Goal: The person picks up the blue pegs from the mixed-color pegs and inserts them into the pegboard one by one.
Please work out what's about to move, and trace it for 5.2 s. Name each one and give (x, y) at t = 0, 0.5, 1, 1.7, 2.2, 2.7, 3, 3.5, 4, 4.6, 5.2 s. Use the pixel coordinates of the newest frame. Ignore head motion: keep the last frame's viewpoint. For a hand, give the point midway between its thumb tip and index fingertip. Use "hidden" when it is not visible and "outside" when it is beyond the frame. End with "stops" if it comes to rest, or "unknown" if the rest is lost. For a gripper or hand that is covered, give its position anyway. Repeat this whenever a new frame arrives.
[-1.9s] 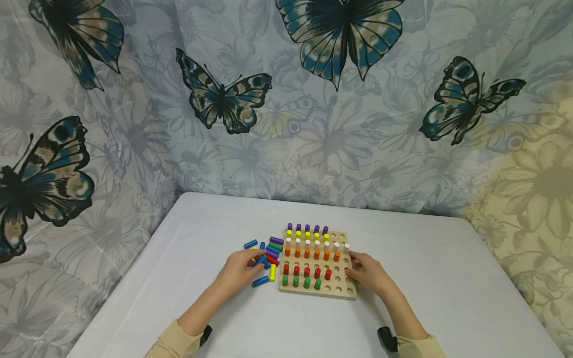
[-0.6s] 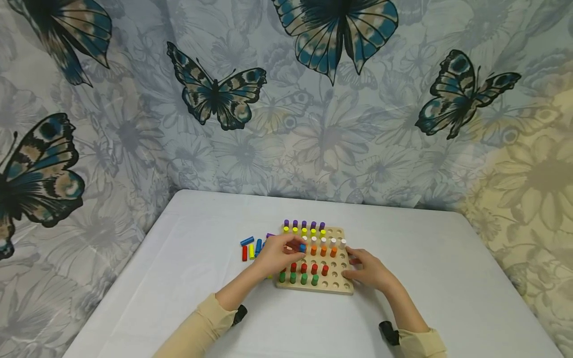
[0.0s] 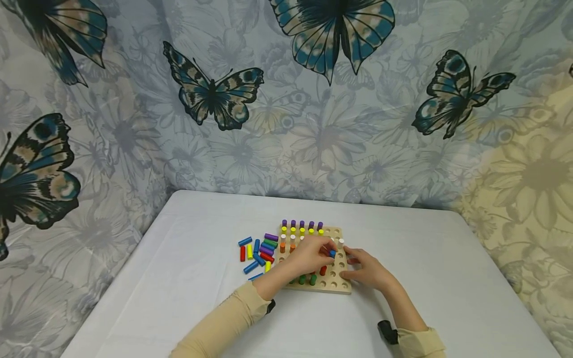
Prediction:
blue peg: (332, 254) (341, 256) (343, 259) stops
left hand: (344, 258) (353, 260) (355, 262) (355, 261) (347, 255) (324, 247) (301, 245) (279, 249) (266, 257) (264, 266) (264, 268)

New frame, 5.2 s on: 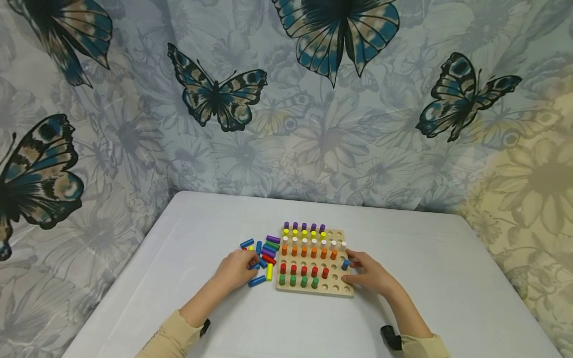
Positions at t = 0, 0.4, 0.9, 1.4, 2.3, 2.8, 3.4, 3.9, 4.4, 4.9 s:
blue peg: (254, 266) (256, 265) (262, 260) (271, 255) (297, 245) (314, 249) (330, 255) (334, 259) stops
left hand: (266, 270) (268, 270) (272, 263) (280, 258) (308, 248) (325, 251) (341, 258) (346, 263) stops

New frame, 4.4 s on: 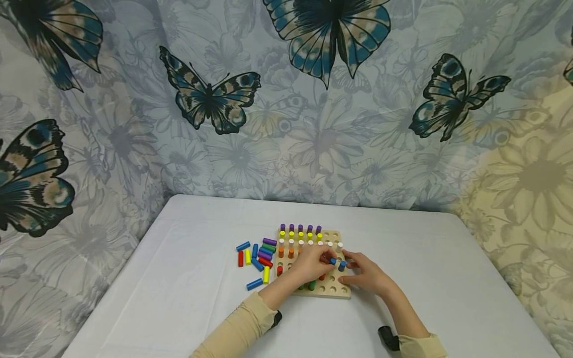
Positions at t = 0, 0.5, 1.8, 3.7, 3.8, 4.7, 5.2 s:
left hand: (344, 264) (344, 265) (317, 253) (270, 275) (269, 277) (267, 285) (267, 282)

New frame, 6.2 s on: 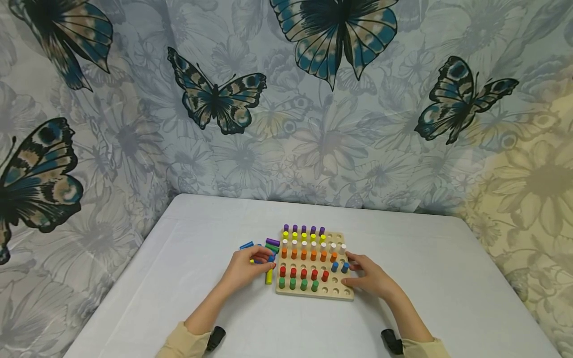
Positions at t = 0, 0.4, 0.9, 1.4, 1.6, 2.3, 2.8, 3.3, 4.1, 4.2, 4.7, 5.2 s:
blue peg: (271, 259) (281, 255) (294, 255) (310, 256) (315, 257) (326, 261) (326, 263) stops
left hand: (281, 261) (291, 258) (305, 258) (320, 259) (326, 260) (338, 264) (337, 264) (336, 265) (334, 264) (333, 262) (322, 254) (307, 250)

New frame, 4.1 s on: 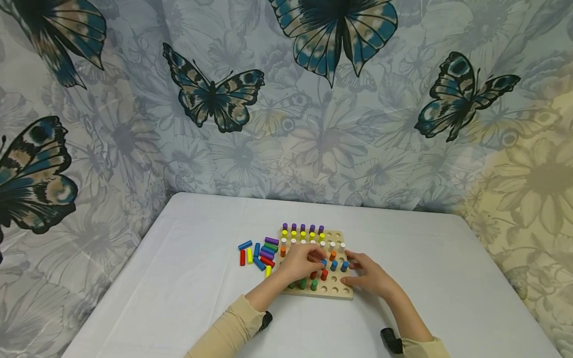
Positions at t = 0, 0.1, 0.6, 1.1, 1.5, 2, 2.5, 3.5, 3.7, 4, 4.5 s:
blue peg: (260, 264) (260, 264) (260, 264) (260, 264) (260, 264) (260, 264) (260, 264) (262, 265) (260, 262) (269, 258) (280, 252)
left hand: (333, 263) (332, 261) (322, 253) (306, 250) (291, 250) (278, 255) (271, 263) (270, 268) (272, 266) (279, 261) (289, 256)

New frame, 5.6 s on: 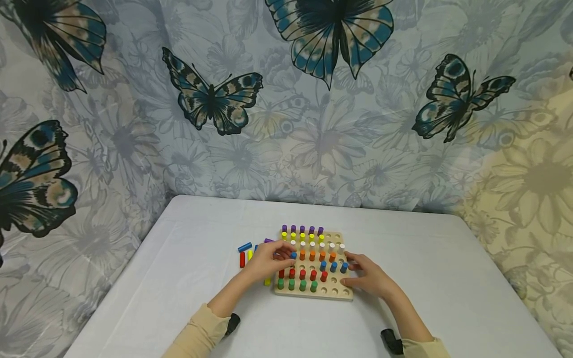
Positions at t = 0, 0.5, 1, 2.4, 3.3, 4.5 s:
blue peg: (294, 256) (302, 255) (313, 261) (312, 266) stops
left hand: (304, 257) (313, 259) (324, 264) (294, 254) (247, 246) (256, 246)

